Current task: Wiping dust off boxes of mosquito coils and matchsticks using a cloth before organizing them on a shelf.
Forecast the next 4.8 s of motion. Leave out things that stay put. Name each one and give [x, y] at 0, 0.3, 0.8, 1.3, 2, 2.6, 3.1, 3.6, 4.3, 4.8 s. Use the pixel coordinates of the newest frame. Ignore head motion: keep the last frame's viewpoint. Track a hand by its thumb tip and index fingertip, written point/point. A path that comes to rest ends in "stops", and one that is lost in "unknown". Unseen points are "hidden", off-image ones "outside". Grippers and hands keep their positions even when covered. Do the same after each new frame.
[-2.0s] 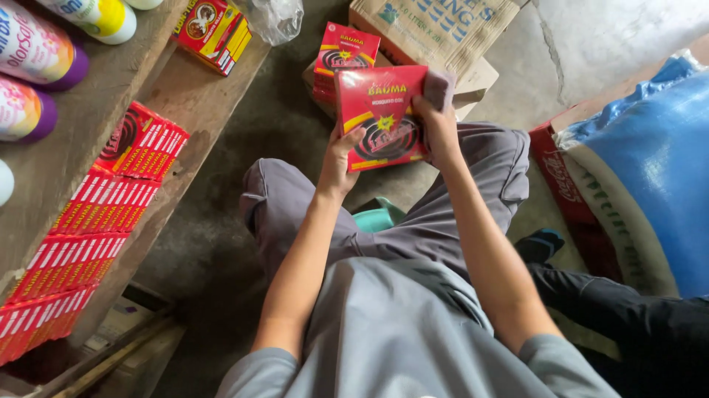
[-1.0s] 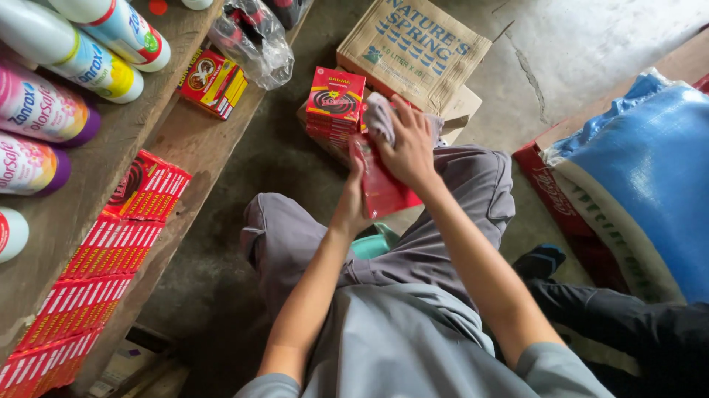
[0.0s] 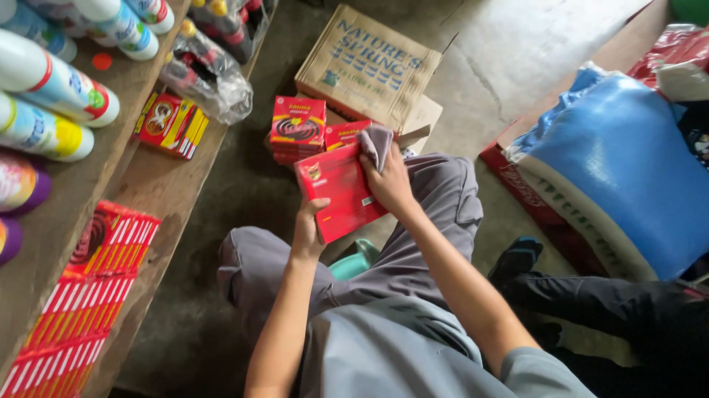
pale mauve cloth: [376, 144] [382, 202] [351, 197] [376, 150] [348, 191] [384, 215] [383, 222] stops
red Baoma mosquito coil box: [339, 192] [332, 182] [357, 172] [333, 173] [299, 174] [155, 226] [159, 232] [156, 228] [157, 225] [151, 225]
left hand: [330, 199]/[320, 175] [309, 187]/[310, 174] [322, 181]/[349, 183] [317, 191]/[319, 181] [305, 201]/[306, 202] [135, 228]/[153, 225] [138, 229]/[156, 218] [134, 233]/[154, 223] [138, 234]/[156, 227] [130, 232]/[149, 225]
right hand: [359, 158]/[372, 142] [365, 190]/[367, 186] [342, 224]/[341, 183] [351, 173]/[362, 156] [334, 193]/[336, 187] [370, 217]/[378, 212] [371, 229]/[377, 222] stops

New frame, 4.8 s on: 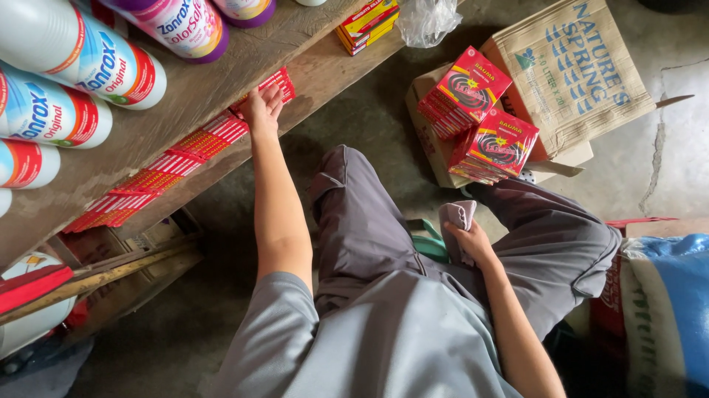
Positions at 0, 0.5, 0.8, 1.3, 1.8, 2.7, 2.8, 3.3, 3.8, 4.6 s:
pale mauve cloth: [456, 224] [472, 236] [577, 268] [583, 268] [574, 272] [597, 248] [576, 242] [548, 244] [531, 217] [509, 182]
red Baoma mosquito coil box: [473, 84] [473, 84] [473, 84] [473, 84] [475, 109] [542, 166] [568, 188] [532, 220] [549, 181] [560, 185]
left hand: [251, 80]/[265, 85] [295, 93]/[304, 100] [417, 131]/[414, 133] [465, 126]/[452, 140] [460, 129]/[444, 139] [502, 187]/[491, 181] [511, 208]/[502, 200] [467, 178]/[476, 182] [492, 151]/[518, 168] [494, 144]/[512, 151]
right hand: [442, 225]/[453, 223] [481, 232]/[478, 232] [569, 278]/[576, 276] [575, 269]/[582, 271] [567, 274]/[574, 276] [585, 252]/[592, 246] [590, 233]/[571, 224] [557, 227]/[539, 220] [490, 235]/[515, 197] [460, 199]/[489, 158]

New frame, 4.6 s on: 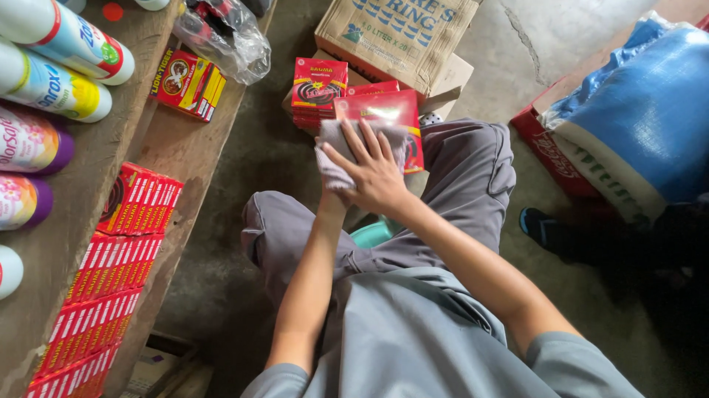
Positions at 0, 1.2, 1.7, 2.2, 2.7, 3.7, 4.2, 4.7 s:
pale mauve cloth: [357, 153] [409, 109] [385, 159] [369, 117] [388, 163] [401, 200] [377, 188] [412, 121]
red Baoma mosquito coil box: [380, 133] [361, 140] [357, 131] [377, 174] [348, 148] [368, 157] [379, 152] [372, 166]
left hand: [318, 133]/[340, 127] [341, 149]/[338, 134] [351, 138]/[340, 121] [360, 157]/[365, 147] [311, 133]/[335, 128] [333, 146]/[342, 143] [318, 158]/[360, 154] [343, 170]/[361, 155]
right hand: [333, 192]/[323, 147] [389, 106]/[387, 122] [379, 172]/[385, 153] [366, 127]/[369, 110] [368, 188]/[372, 157] [400, 173]/[398, 169] [353, 231]/[358, 177] [395, 139]/[412, 112]

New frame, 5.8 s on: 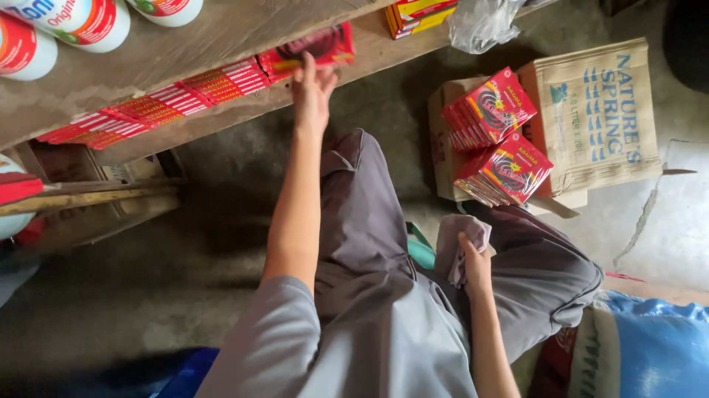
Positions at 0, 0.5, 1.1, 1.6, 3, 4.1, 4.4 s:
pale mauve cloth: [462, 243] [457, 240] [462, 249] [515, 290] [543, 271] [534, 252] [503, 227]
red Baoma mosquito coil box: [307, 52] [297, 52] [325, 38] hidden hidden hidden hidden
red Baoma mosquito coil box: [516, 168] [516, 168] [516, 168] [516, 168] [534, 212] [509, 199] [524, 226]
left hand: [305, 59]/[316, 63] [287, 40]/[308, 45] [287, 29]/[312, 31] [459, 177]/[441, 175] [507, 231]/[511, 205] [491, 158]/[520, 180] [492, 170]/[518, 190]
right hand: [465, 238]/[463, 234] [458, 235]/[456, 236] [469, 246]/[463, 244] [549, 308]/[528, 305] [571, 272]/[553, 263] [482, 253]/[513, 233] [450, 231]/[485, 198]

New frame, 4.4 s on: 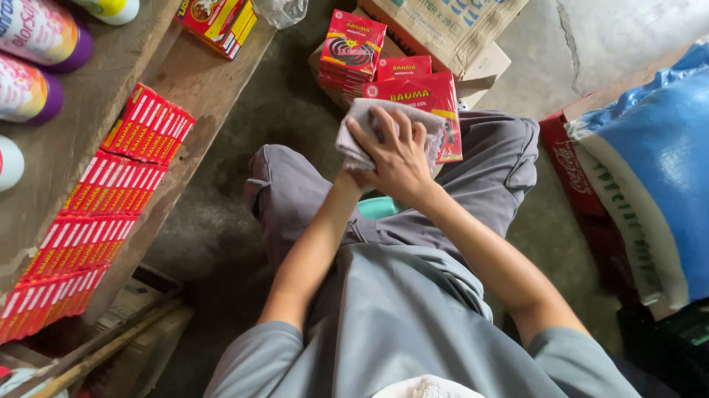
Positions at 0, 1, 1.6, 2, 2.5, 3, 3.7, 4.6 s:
pale mauve cloth: [385, 133] [419, 91] [389, 91] [400, 130] [413, 83] [441, 146] [399, 84] [396, 147]
red Baoma mosquito coil box: [413, 117] [388, 130] [393, 137] [374, 115] [393, 136] [387, 113] [365, 120] [389, 111]
left hand: [342, 99]/[378, 95] [350, 110]/[383, 114] [328, 110]/[362, 104] [322, 91]/[365, 100] [349, 110]/[384, 114] [345, 106]/[341, 100] [326, 107]/[359, 87] [341, 108]/[365, 97]
right hand: [354, 170]/[349, 124] [389, 120]/[396, 72] [352, 118]/[361, 76] [369, 161]/[375, 121] [397, 95]/[418, 73] [418, 145]/[427, 139] [390, 112]/[398, 71] [367, 183]/[370, 141]

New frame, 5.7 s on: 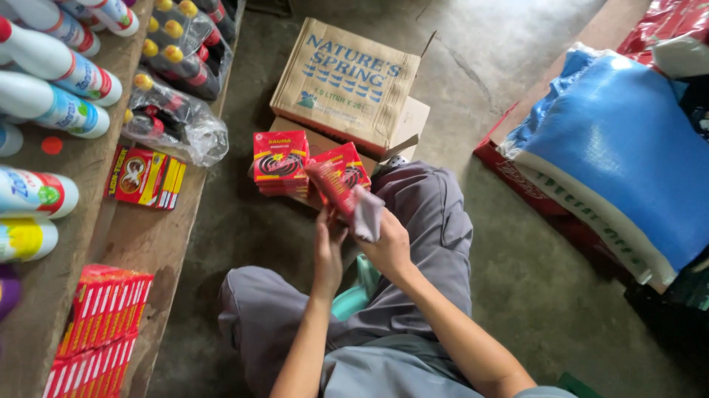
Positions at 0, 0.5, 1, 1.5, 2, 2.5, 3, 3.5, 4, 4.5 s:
pale mauve cloth: [367, 213] [326, 181] [332, 217] [349, 246] [343, 247] [350, 262] [352, 265] [358, 249] [482, 162] [447, 185]
red Baoma mosquito coil box: [336, 192] [307, 212] [284, 214] [118, 278] [117, 272] [136, 279] hidden hidden hidden hidden
left hand: [323, 220]/[328, 199] [303, 248]/[301, 224] [292, 235]/[285, 225] [114, 291]/[118, 275] [100, 285]/[120, 274] [115, 294]/[115, 284] [87, 282]/[98, 277] [88, 290]/[96, 277] [267, 207]/[275, 211] [303, 184]/[300, 200]
right hand: [344, 227]/[361, 205] [320, 208]/[328, 170] [315, 215]/[322, 216] [341, 240]/[344, 242] [337, 247]/[341, 244] [348, 273]/[347, 266] [346, 270]/[346, 258] [360, 247]/[358, 251] [477, 191]/[483, 155] [438, 209]/[439, 174]

